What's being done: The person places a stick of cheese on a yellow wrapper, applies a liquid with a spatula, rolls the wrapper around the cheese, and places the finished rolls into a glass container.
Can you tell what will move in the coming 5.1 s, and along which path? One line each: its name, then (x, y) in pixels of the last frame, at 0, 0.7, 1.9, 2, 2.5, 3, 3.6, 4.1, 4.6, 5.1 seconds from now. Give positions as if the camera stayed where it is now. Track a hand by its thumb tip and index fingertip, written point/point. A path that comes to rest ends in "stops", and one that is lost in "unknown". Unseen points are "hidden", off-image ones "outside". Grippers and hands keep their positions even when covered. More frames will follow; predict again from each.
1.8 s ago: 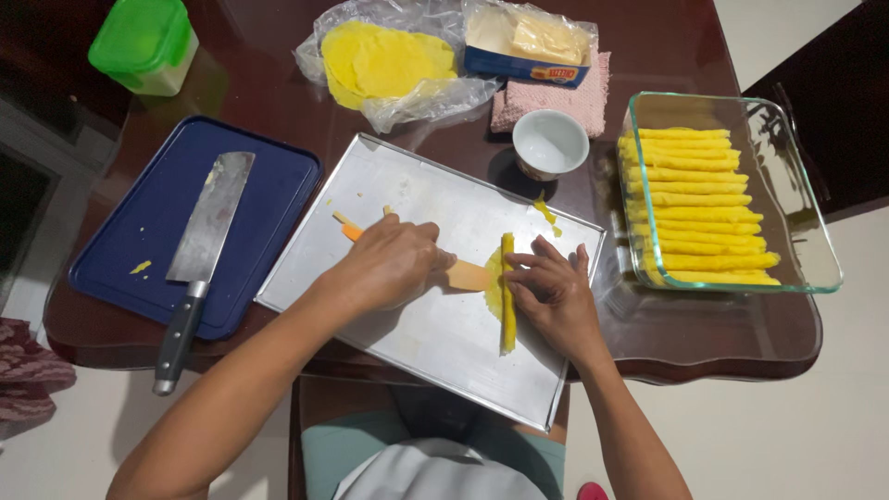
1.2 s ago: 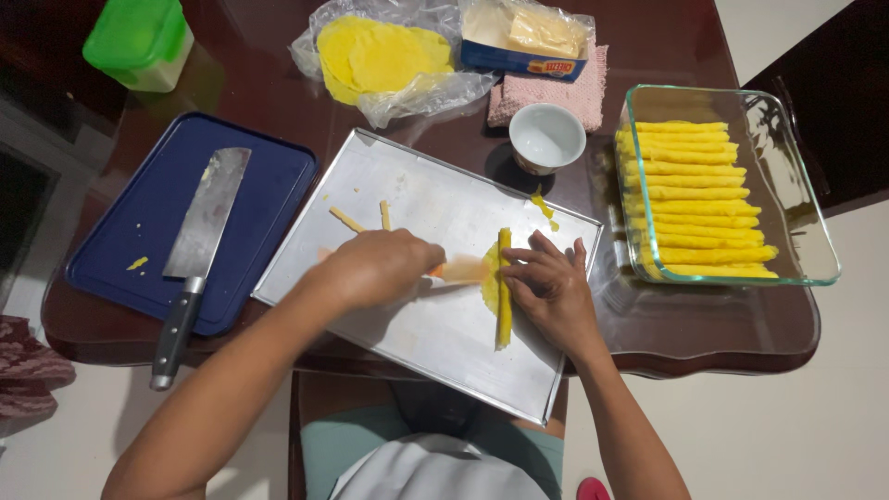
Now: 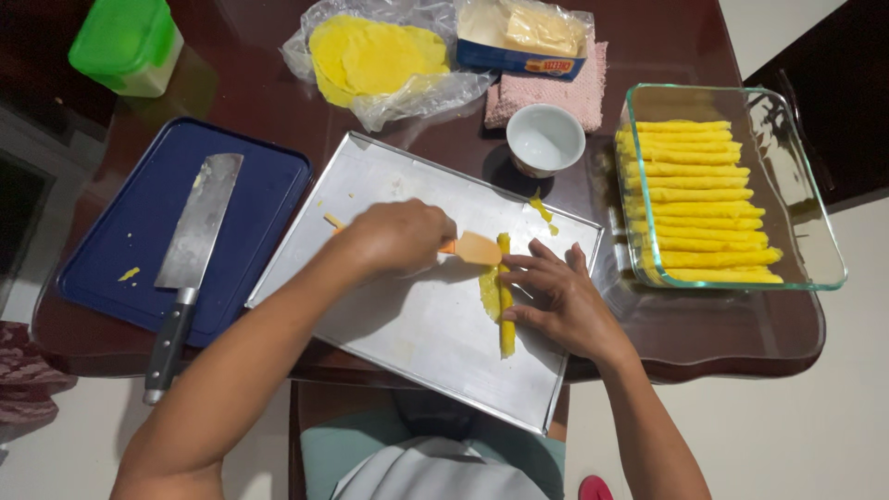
orange spatula: (428, 244) (390, 218) stops
rolled yellow wrapper: (506, 294) (489, 289) (493, 289) (493, 292) (500, 310) (580, 292) (698, 223) (679, 212) (669, 229) (669, 228)
left hand: (427, 253)/(437, 246) (458, 240)/(451, 228) (473, 304)/(478, 299) (473, 308)/(478, 301) (476, 310)/(470, 316) (546, 294)/(568, 284) (716, 231)/(703, 226) (696, 247)/(694, 250) (677, 256)/(672, 248) (682, 255)/(686, 250)
right hand: (504, 322)/(498, 281) (476, 298)/(476, 256) (520, 314)/(498, 287) (522, 310)/(499, 289) (531, 323)/(512, 289) (580, 306)/(587, 285) (788, 279)/(785, 258) (789, 326)/(779, 293) (795, 337)/(775, 306) (790, 321)/(768, 292)

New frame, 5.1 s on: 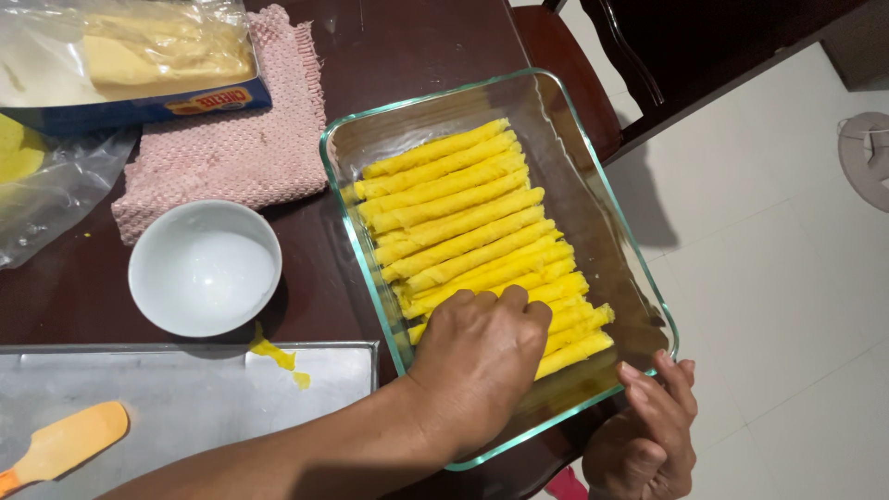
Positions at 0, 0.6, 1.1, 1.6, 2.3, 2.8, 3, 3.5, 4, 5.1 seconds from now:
orange spatula: (25, 468) (25, 468) (25, 468) (25, 468) (25, 468) (25, 468) (25, 468) outside (22, 459) outside
round yellow wrapper: (17, 150) (17, 150) outside outside outside outside stops
left hand: (517, 351)/(523, 340) (510, 367)/(534, 335) outside outside outside outside/(56, 484) outside/(65, 482) outside (20, 461)/(32, 415) outside
right hand: (660, 459)/(632, 385) (650, 458)/(625, 392) (382, 489)/(373, 461) (371, 486)/(357, 468) outside outside outside outside outside outside

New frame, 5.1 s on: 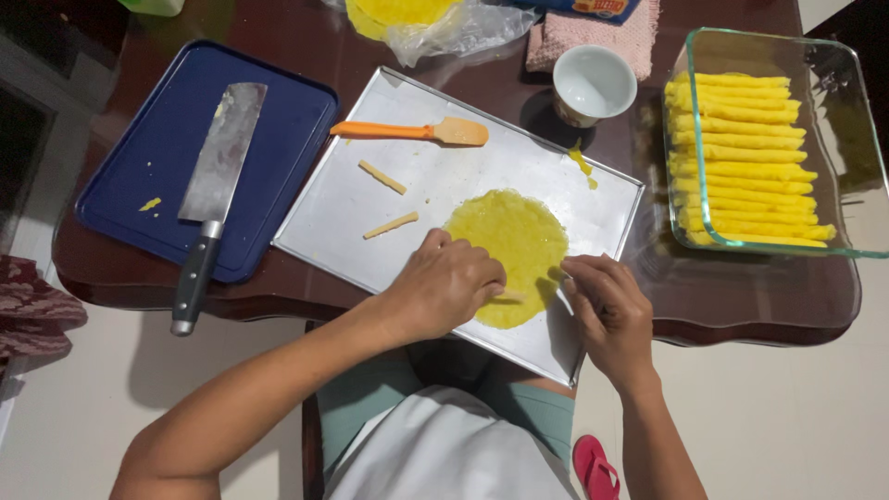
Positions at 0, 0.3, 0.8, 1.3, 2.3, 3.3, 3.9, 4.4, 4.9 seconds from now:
cleaver with black handle: (214, 201) (214, 201) (214, 201) (214, 201) (214, 201) (167, 85) outside outside outside
blue box with cheese block: (581, 7) (581, 7) (581, 7) (581, 7) (581, 7) outside outside outside outside
left hand: (496, 291)/(494, 285) (476, 289)/(479, 280) (478, 292)/(473, 284) (470, 293)/(471, 282) (433, 249)/(440, 233) (184, 155)/(179, 146) outside (534, 25)/(525, 5) (535, 37)/(524, 29)
right hand: (568, 284)/(566, 264) (550, 303)/(543, 280) (510, 299)/(512, 288) (518, 297)/(518, 288) (551, 284)/(543, 255) outside (575, 27)/(571, 22) (562, 6)/outside (556, 16)/outside

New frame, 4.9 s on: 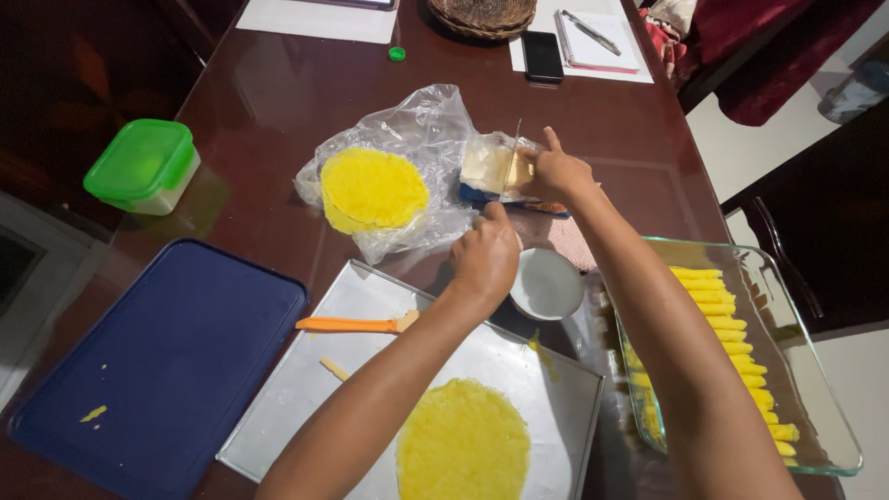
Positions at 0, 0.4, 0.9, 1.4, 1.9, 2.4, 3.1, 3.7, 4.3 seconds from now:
left hand: (498, 226)/(488, 218) (506, 230)/(488, 200) (514, 238)/(496, 205) (512, 234)/(494, 212) (519, 235)/(499, 211) (522, 238)/(501, 212) (512, 224)/(499, 210) (507, 228)/(500, 219) (508, 235)/(501, 202)
right hand: (518, 196)/(518, 148) (513, 198)/(518, 147) (514, 194)/(518, 156) (519, 202)/(520, 156) (519, 204)/(522, 160) (521, 197)/(523, 162) (523, 202)/(526, 159) (514, 200)/(525, 152) (520, 194)/(531, 162)

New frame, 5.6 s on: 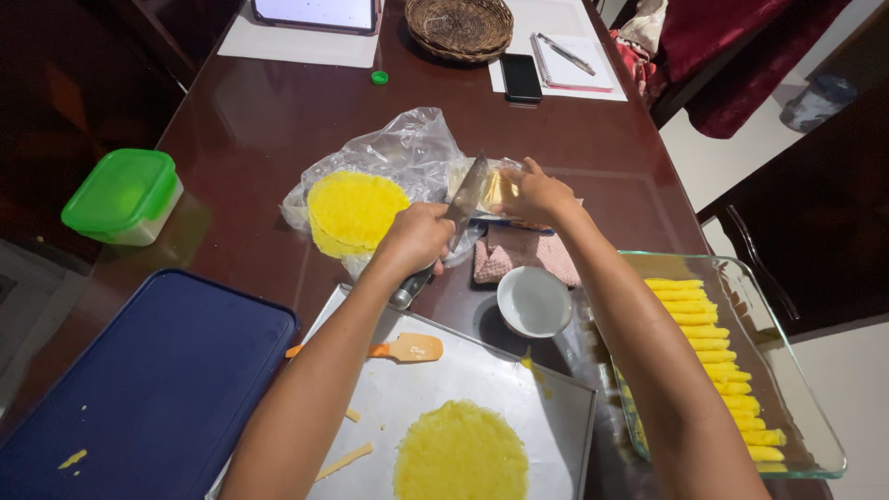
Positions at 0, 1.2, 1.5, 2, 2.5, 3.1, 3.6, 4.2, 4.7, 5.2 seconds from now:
cleaver with black handle: (449, 228) (433, 224) (434, 224) (427, 230) (419, 226) (404, 244) (191, 386) (159, 452) stops
blue box with cheese block: (501, 194) (498, 196) (498, 196) (497, 197) (498, 201) (509, 229) stops
small cheese piece: hidden hidden hidden hidden hidden (503, 172) (517, 338) outside outside outside
left hand: (448, 227)/(455, 225) (430, 221)/(438, 206) (431, 222)/(437, 207) (424, 227)/(438, 221) (411, 223)/(418, 208) (398, 254)/(417, 227) (193, 426)/(197, 381) outside/(305, 476) outside outside
right hand: (495, 214)/(502, 167) (501, 219)/(503, 170) (499, 220)/(502, 170) (499, 221)/(503, 170) (500, 179)/(500, 166) (507, 165)/(510, 168) (529, 312)/(527, 304) outside (480, 493)/(481, 486) outside/(492, 496)

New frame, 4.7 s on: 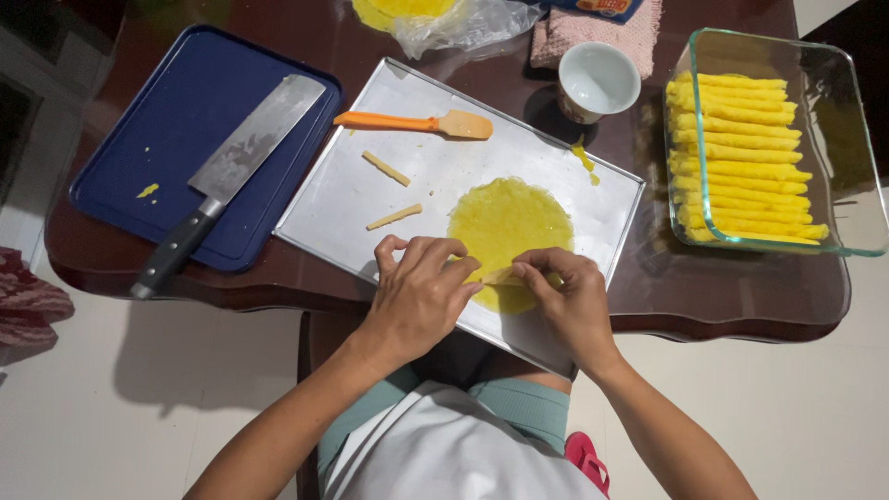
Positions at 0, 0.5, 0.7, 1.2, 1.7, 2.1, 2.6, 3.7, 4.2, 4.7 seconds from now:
round yellow wrapper: (510, 244) (510, 244) (510, 244) (510, 244) (510, 244) (510, 244) (510, 235) (497, 225) stops
small cheese piece: (501, 275) (518, 278) (522, 279) (525, 275) (525, 275) (525, 275) (525, 275) hidden hidden hidden
left hand: (475, 292)/(476, 267) (480, 284)/(495, 277) (477, 284)/(493, 276) (477, 295)/(485, 292) (474, 291)/(477, 286) (481, 266)/(483, 269) (474, 287)/(478, 284) (504, 293)/(512, 256) (505, 294)/(513, 272) (508, 295)/(513, 276)
right hand: (521, 268)/(521, 265) (530, 281)/(531, 275) (542, 286)/(542, 265) (534, 316)/(530, 297) (543, 313)/(544, 302) (534, 316)/(531, 300) (531, 306)/(525, 288) (514, 240)/(501, 218) stops

